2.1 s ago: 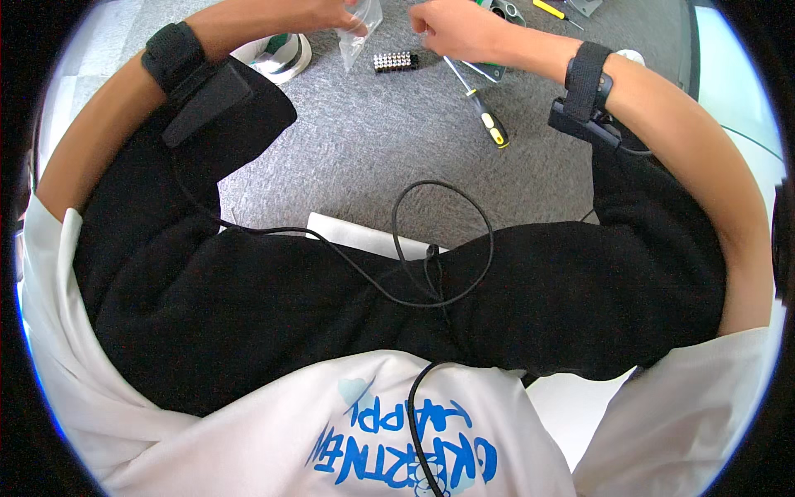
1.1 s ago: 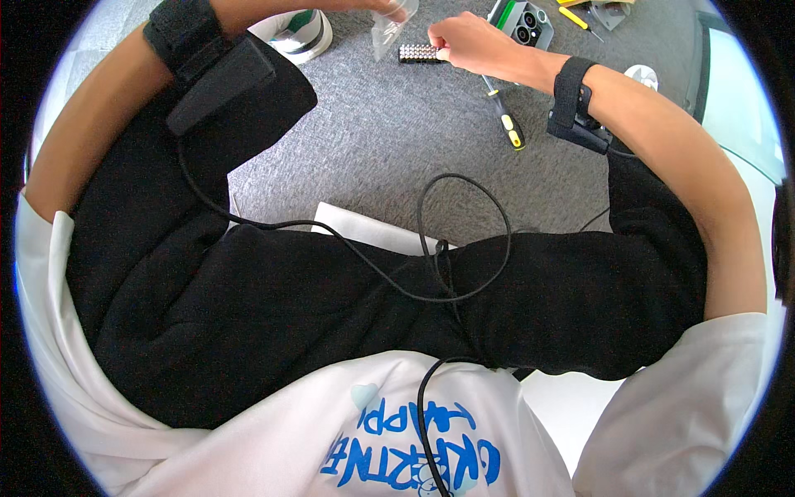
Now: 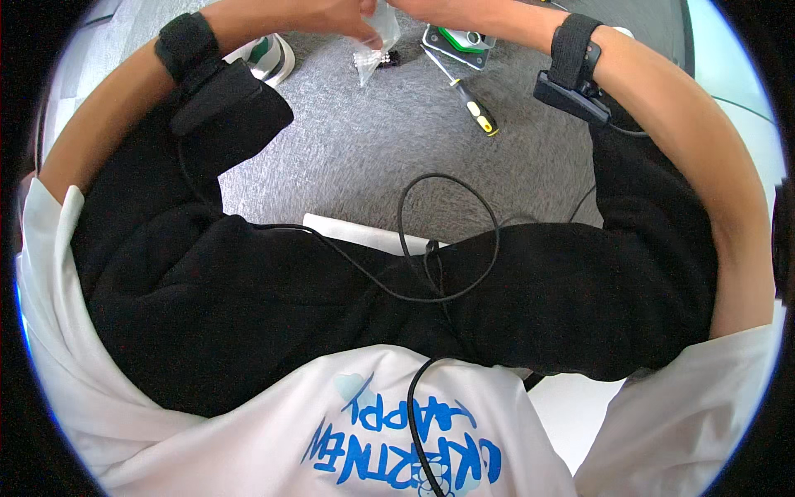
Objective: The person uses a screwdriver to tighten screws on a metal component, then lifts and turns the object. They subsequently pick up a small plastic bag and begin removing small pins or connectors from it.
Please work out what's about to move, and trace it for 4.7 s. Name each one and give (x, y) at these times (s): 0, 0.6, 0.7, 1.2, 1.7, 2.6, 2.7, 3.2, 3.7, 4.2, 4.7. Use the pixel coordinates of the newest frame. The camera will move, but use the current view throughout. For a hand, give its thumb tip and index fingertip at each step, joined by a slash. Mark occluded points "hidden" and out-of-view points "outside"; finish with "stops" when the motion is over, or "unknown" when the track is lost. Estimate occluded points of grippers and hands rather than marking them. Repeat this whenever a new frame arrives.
small clear plastic bag: (375, 50) (353, 46) (338, 49) (334, 51) (330, 52) (325, 58) (331, 58) (347, 50) (337, 52) (332, 54) (326, 56)
left hand: (361, 46)/(346, 19) (351, 40)/(321, 20) (341, 41)/(308, 22) (333, 39)/(297, 24) (331, 36)/(296, 25) (328, 42)/(299, 27) (332, 44)/(302, 28) (352, 34)/(334, 12) (338, 38)/(311, 18) (328, 39)/(300, 24) (325, 41)/(301, 26)
right hand: outside outside outside (384, 56)/(397, 51) (392, 51)/(396, 49) outside outside (378, 7)/(383, 1) (404, 100)/(409, 87) (397, 99)/(410, 90) (404, 86)/(400, 79)

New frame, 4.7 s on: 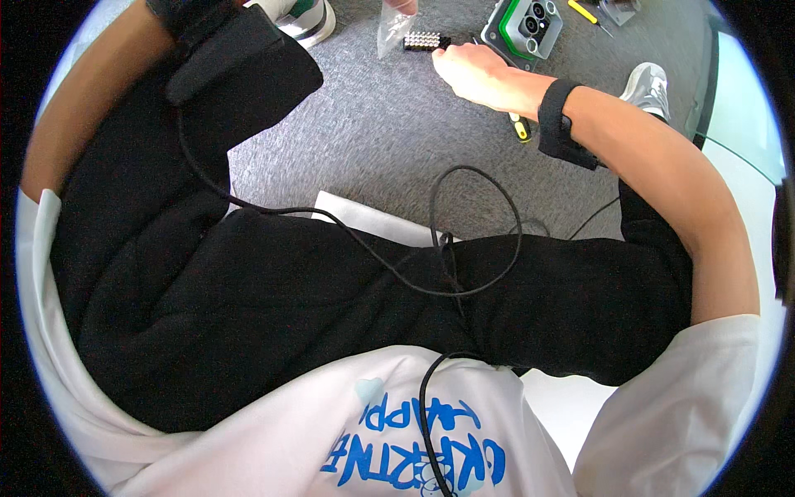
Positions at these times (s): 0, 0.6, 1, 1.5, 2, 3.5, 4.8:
small clear plastic bag: (394, 26) (396, 35) (439, 48) (439, 31) outside outside (429, 27)
small silver metal pin: hidden (426, 38) (495, 16) hidden hidden hidden hidden
left hand: (400, 11)/outside (405, 20)/outside (446, 44)/(442, 13) (463, 25)/outside outside outside (437, 20)/outside
right hand: (452, 74)/(448, 66) (457, 62)/(448, 49) (496, 12)/(494, 3) (497, 13)/(489, 5) (460, 12)/(460, 7) (455, 27)/(457, 24) outside

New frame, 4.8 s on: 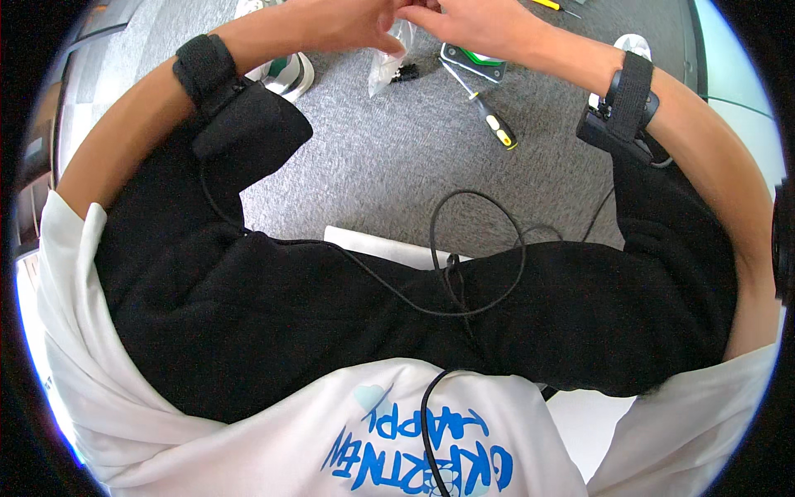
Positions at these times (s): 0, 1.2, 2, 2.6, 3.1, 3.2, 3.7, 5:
small clear plastic bag: (389, 60) (354, 41) (364, 49) (365, 59) (356, 45) (351, 42) (353, 44) (360, 61)
left hand: (392, 52)/(372, 29) (339, 31)/(372, 12) (341, 53)/(377, 31) (347, 61)/(368, 44) (340, 45)/(367, 24) (337, 40)/(362, 24) (338, 41)/(360, 28) (341, 65)/(341, 48)
right hand: (406, 14)/(404, 9) (414, 64)/(416, 60) (406, 47)/(412, 45) (385, 35)/(385, 25) (407, 35)/(408, 30) (411, 49)/(412, 43) (404, 63)/(407, 62) (375, 30)/(377, 21)

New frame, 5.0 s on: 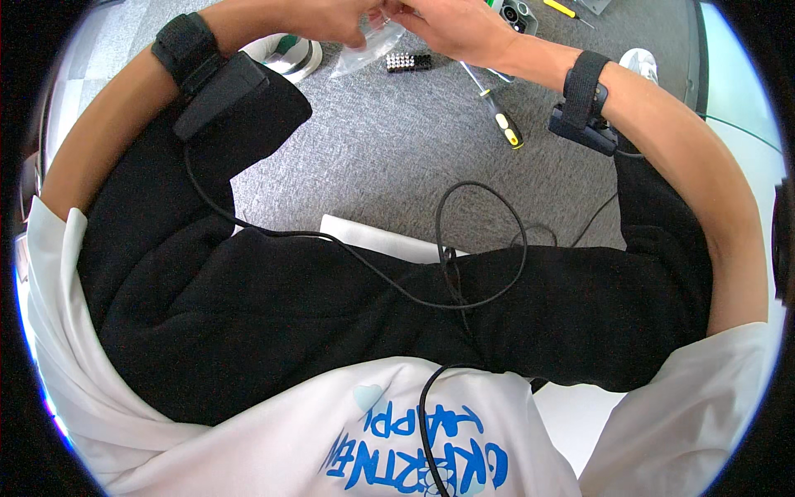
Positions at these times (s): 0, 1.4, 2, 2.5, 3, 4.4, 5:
small clear plastic bag: (369, 46) (349, 20) (359, 25) (360, 28) (353, 32) (355, 35) (362, 38)
left hand: (349, 48)/(350, 32) outside (345, 5)/(356, 7) (352, 15)/(356, 12) (350, 16)/(358, 13) (348, 21)/(354, 16) (356, 22)/(366, 19)
right hand: (392, 15)/(395, 6) (400, 26)/(389, 14) (416, 53)/(419, 50) (421, 61)/(414, 54) (406, 21)/(407, 14) (405, 57)/(417, 55) (407, 12)/(409, 6)

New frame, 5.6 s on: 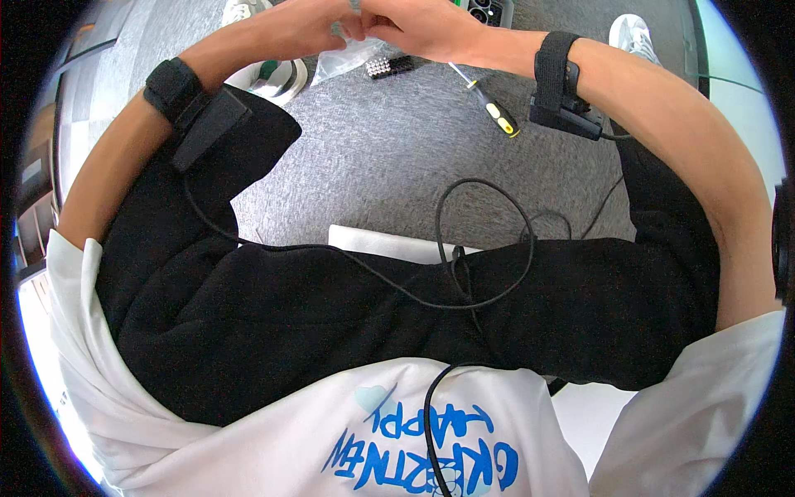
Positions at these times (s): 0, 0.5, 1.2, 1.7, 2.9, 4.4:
small clear plastic bag: (344, 56) (331, 51) (323, 56) (333, 50) (444, 96) (323, 48)
left hand: (333, 42)/(349, 32) (318, 43)/(332, 35) (316, 45)/(327, 37) (324, 35)/(338, 31) (431, 58)/(449, 62) (318, 7)/outside
right hand: (366, 27)/(371, 20) (395, 40)/(395, 37) (388, 53)/(388, 55) (390, 14)/(385, 7) (474, 104)/(462, 94) (395, 53)/(399, 52)

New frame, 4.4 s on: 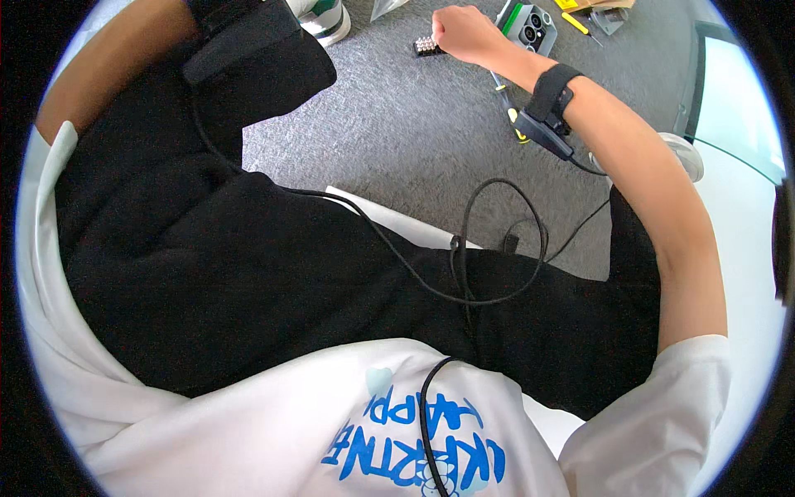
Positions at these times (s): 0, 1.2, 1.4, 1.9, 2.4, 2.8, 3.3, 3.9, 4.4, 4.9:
small clear plastic bag: (386, 6) (435, 24) (472, 43) (501, 62) (504, 84) (503, 66) (483, 88) (478, 89) (478, 90) (488, 85)
left hand: outside (425, 0)/(459, 7) (461, 21)/(492, 24) (491, 44)/(504, 39) (489, 44)/(502, 41) (406, 33)/(406, 21) (407, 31)/(408, 26) (398, 23)/(390, 18) (466, 40)/(453, 33) (487, 79)/(472, 67)
right hand: (438, 35)/(442, 36) (520, 29)/(518, 24) (539, 38)/(534, 30) (534, 58)/(530, 46) (535, 88)/(528, 83) (528, 79)/(525, 76) (505, 95)/(502, 89) (502, 97)/(500, 93) (502, 98)/(500, 94) (509, 93)/(506, 86)

